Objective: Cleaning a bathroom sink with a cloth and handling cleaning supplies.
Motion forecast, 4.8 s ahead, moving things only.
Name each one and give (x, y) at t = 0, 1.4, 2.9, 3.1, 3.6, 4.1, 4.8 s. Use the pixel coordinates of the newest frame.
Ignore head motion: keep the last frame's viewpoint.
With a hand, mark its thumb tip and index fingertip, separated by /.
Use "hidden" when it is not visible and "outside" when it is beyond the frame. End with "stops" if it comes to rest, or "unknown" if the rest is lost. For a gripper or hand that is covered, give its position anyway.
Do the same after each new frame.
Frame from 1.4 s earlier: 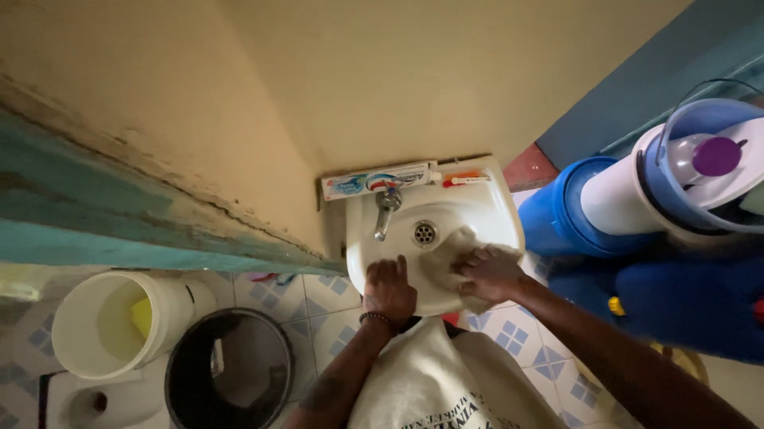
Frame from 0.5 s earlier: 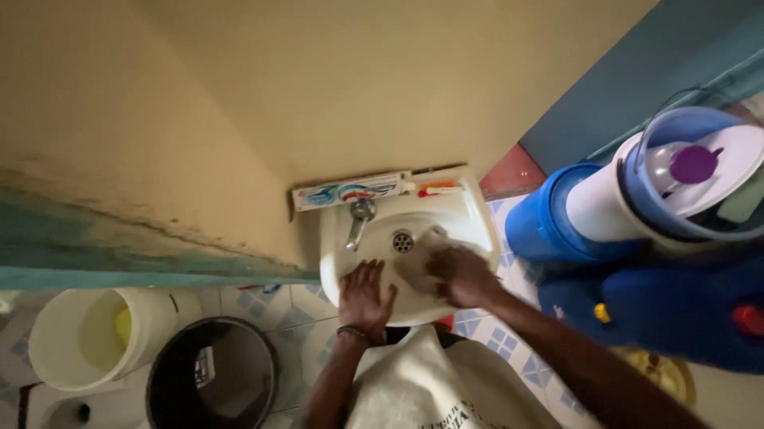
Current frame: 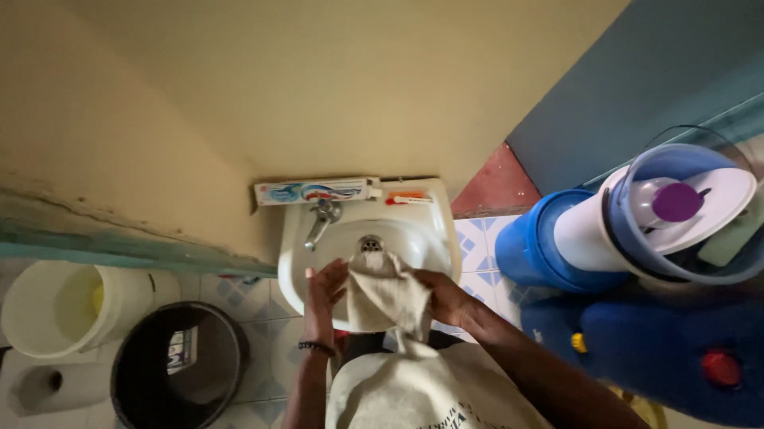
beige cleaning cloth: (387, 293) (375, 258) outside outside outside outside hidden
left hand: (307, 269)/(344, 261) (362, 271)/(376, 255) outside outside outside outside unknown
right hand: (408, 275)/(396, 275) (402, 302)/(369, 261) outside outside outside outside unknown

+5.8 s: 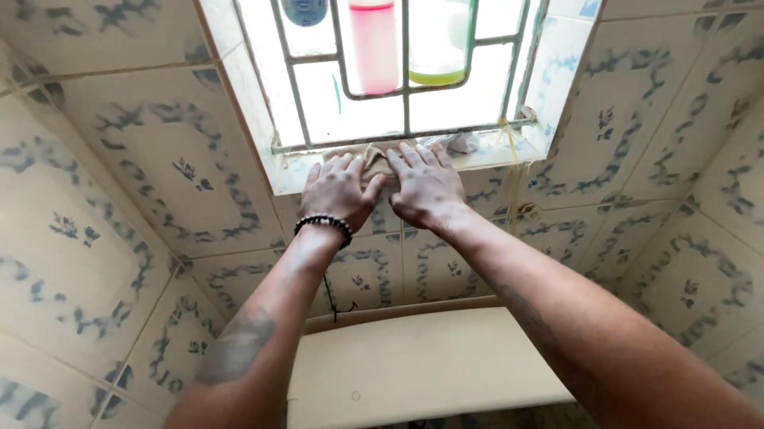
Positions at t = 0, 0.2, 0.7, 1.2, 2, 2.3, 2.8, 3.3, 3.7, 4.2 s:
left hand: (383, 178)/(363, 159) (380, 176)/(359, 156) (441, 193)/(451, 185) (563, 284)/(587, 277) outside unknown
right hand: (399, 196)/(388, 154) (411, 201)/(397, 152) (538, 178)/(525, 210) outside/(748, 328) unknown

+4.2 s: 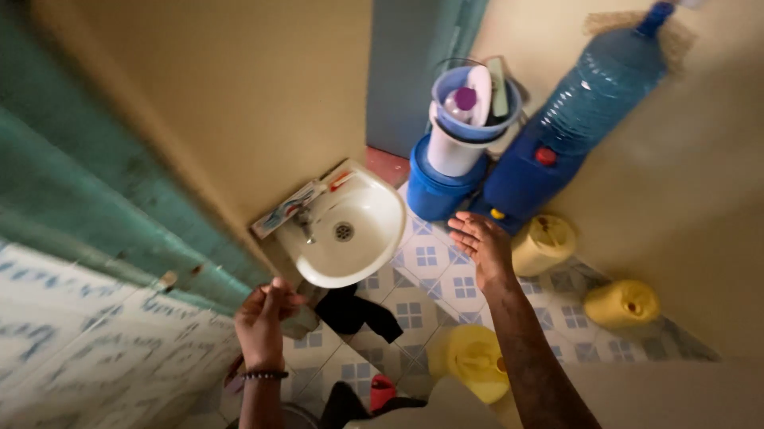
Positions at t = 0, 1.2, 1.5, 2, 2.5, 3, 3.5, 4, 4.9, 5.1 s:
clear plastic jar of white powder: (458, 108) (458, 108) (458, 108) (458, 108) (458, 108) (458, 108) (456, 105) (462, 87) (525, 79) (537, 87)
purple jar lid: (466, 98) (466, 98) (466, 98) (466, 98) (466, 98) (466, 98) (464, 102) (469, 76) (530, 23) (554, 32)
left hand: (275, 280)/(289, 288) (366, 130)/(373, 128) (400, 128)/(407, 126) (438, 106)/(443, 105) (453, 88)/(449, 74) (469, 107)/(469, 79) (464, 104)/(472, 95) (464, 94)/(470, 65) (514, 43)/(548, 19) (532, 49)/(575, 31)
right hand: (469, 220)/(458, 216) (501, 181)/(498, 180) (512, 166)/(509, 164) (530, 126)/(526, 125) (512, 97)/(511, 94) (496, 94)/(497, 92) (492, 108)/(491, 108) (491, 126)/(491, 126) (540, 98)/(514, 97) (565, 108)/(537, 102)

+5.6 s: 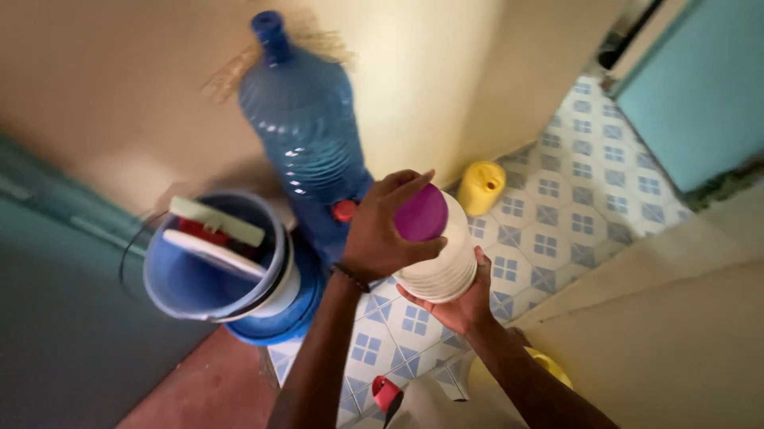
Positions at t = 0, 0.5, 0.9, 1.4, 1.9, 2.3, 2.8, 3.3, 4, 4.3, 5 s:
clear plastic jar of white powder: (437, 256) (571, 306) (672, 377) (726, 406) outside outside outside outside outside outside outside
purple jar lid: (419, 213) (569, 262) (720, 324) outside outside outside outside outside outside outside outside
left hand: (443, 243)/(432, 171) (597, 290)/(561, 222) (712, 367)/(746, 285) outside outside outside outside outside outside outside outside
right hand: (478, 244)/(435, 234) (632, 323)/(584, 289) (757, 400)/(656, 338) outside/(725, 400) outside outside outside outside outside outside outside

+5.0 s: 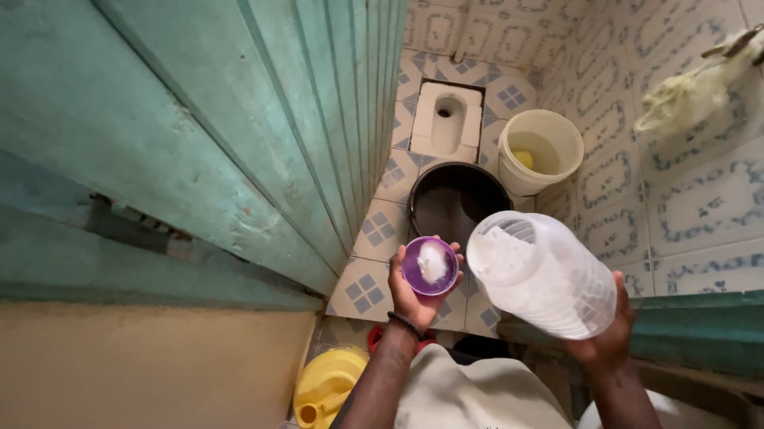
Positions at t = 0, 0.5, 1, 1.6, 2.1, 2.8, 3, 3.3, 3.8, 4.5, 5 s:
clear plastic jar of white powder: (544, 274) (587, 268) (625, 257) (678, 185) (720, 178) (739, 159) (727, 169) (720, 160) (690, 123) (663, 30) outside
purple jar lid: (430, 266) (405, 242) (461, 180) (492, 136) (498, 123) (497, 121) (507, 119) (503, 122) (496, 33) outside outside
left hand: (403, 248)/(436, 241) (382, 226)/(413, 222) (446, 158)/(466, 160) (485, 107)/(496, 118) (493, 94)/(497, 106) (502, 95)/(500, 104) (510, 93)/(507, 106) (492, 93)/(507, 107) (477, 1)/(506, 12) outside outside
right hand: (620, 273)/(572, 255) (660, 300)/(612, 260) (703, 291)/(660, 253) outside/(724, 181) outside outside outside outside outside/(727, 116) (745, 25)/(691, 29) outside

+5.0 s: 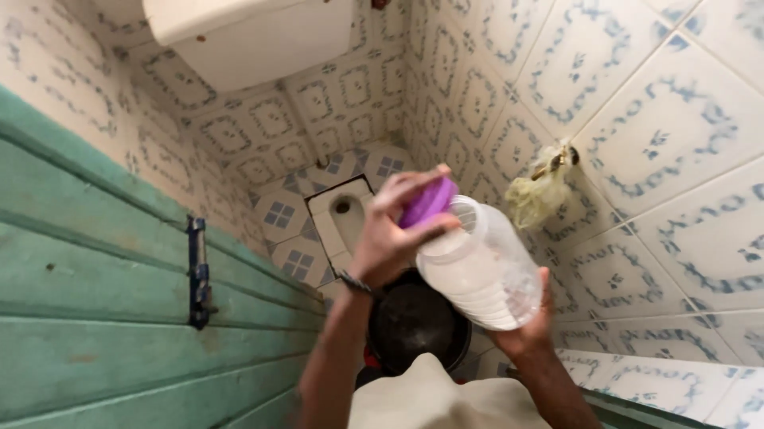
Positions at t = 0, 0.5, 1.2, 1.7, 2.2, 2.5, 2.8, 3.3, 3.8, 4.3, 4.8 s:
clear plastic jar of white powder: (481, 267) (489, 265) (511, 276) (486, 296) (505, 295) (515, 289) (508, 297) (521, 312) (520, 329) (569, 362) outside
purple jar lid: (427, 201) (466, 204) (532, 196) (554, 242) (549, 229) (548, 220) (544, 243) (532, 266) (527, 287) (576, 321) (688, 417)
left hand: (449, 221)/(436, 167) (503, 223)/(471, 173) (563, 214)/(538, 167) (556, 289)/(591, 228) (562, 280)/(556, 204) (572, 278)/(541, 148) (555, 289)/(546, 191) (543, 310)/(529, 226) (548, 321)/(518, 247) (594, 361)/(576, 276) outside/(702, 366)
right hand: (546, 270)/(492, 249) (546, 266)/(497, 242) (553, 268)/(515, 237) (540, 254)/(501, 231) (544, 269)/(497, 252) (535, 275)/(486, 262) (524, 291)/(491, 283) (516, 334)/(500, 333) (512, 335)/(494, 332) (548, 379)/(523, 368) outside

